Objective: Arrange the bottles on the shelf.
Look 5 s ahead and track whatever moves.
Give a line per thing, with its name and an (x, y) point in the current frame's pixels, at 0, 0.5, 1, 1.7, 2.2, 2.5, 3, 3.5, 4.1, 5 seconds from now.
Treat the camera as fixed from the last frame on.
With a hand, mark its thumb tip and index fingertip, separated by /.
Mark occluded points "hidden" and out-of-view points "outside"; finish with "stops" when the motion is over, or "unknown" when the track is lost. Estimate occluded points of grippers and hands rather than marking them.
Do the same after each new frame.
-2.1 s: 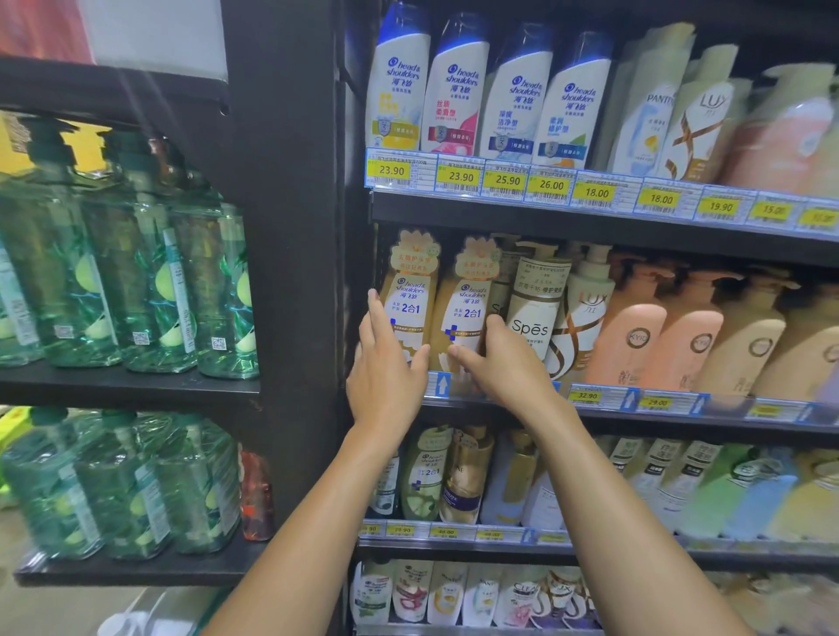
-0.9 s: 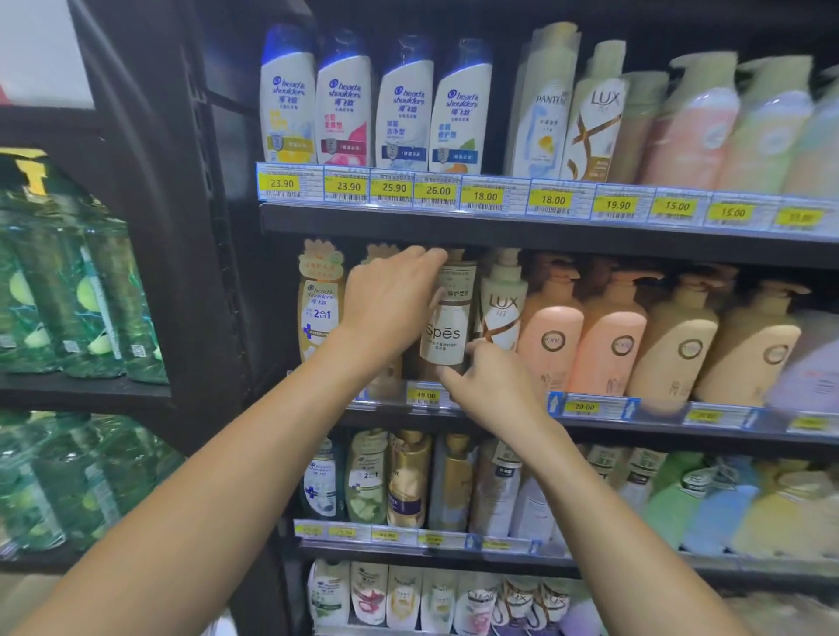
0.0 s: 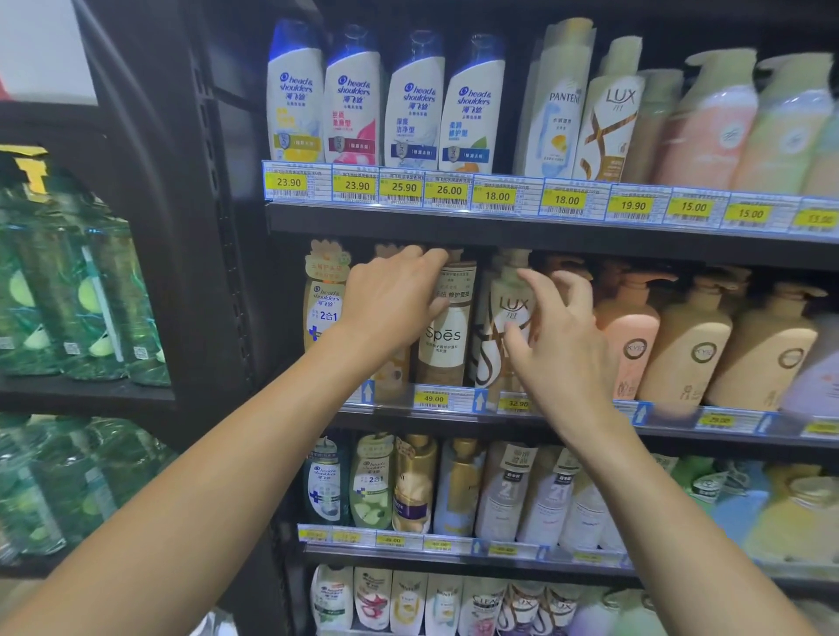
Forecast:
left hand: (448, 288)/(433, 253) (447, 318)/(432, 266) (447, 328)/(433, 268) (445, 323)/(433, 265) (454, 316)/(457, 281) (541, 355)/(540, 291) (552, 362)/(561, 299) (546, 366)/(556, 301) (580, 362)/(591, 291) (705, 384)/(683, 324)
right hand: (512, 322)/(521, 277) (498, 332)/(513, 285) (492, 352)/(513, 284) (494, 355)/(511, 289) (568, 363)/(582, 320) (616, 379)/(640, 317) (619, 395)/(647, 310) (617, 388)/(644, 311) (733, 357)/(758, 323) (752, 382)/(792, 339)

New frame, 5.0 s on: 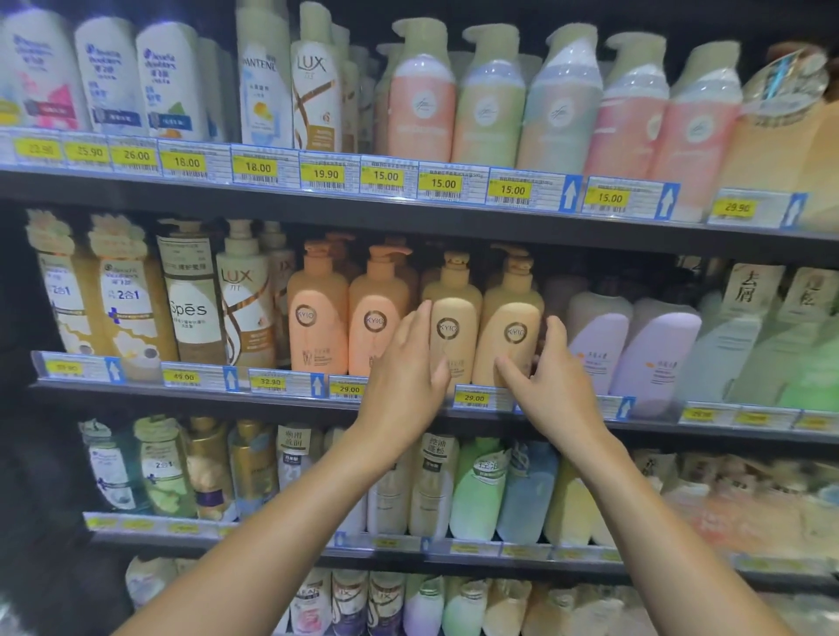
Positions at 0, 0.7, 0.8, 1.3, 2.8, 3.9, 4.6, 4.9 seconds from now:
left hand: (439, 358)/(423, 298) (440, 362)/(455, 290) (439, 362)/(456, 292) (438, 351)/(452, 285) (382, 351)/(276, 300) (385, 353)/(288, 297) stops
right hand: (498, 357)/(545, 315) (508, 381)/(524, 299) (507, 381)/(525, 299) (503, 375)/(532, 295) (452, 353)/(560, 324) (443, 354)/(531, 327) (569, 263)/(536, 269) (552, 265)/(514, 280)

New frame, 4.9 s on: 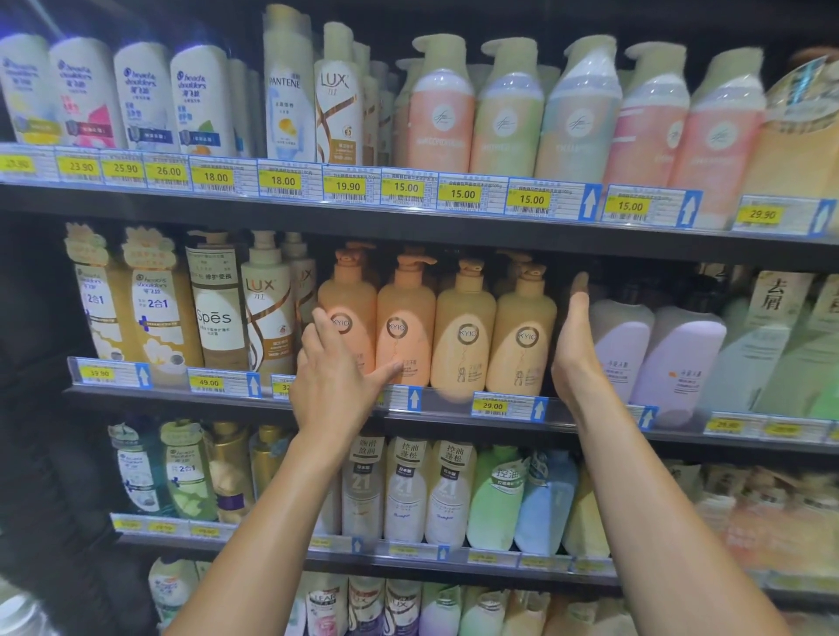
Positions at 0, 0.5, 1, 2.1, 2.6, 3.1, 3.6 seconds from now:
left hand: (402, 363)/(311, 307) (401, 356)/(308, 302) (382, 302)/(321, 309) (401, 350)/(324, 300) stops
right hand: (572, 274)/(533, 288) (476, 338)/(536, 336) (472, 349)/(536, 339) (456, 370)/(543, 316) stops

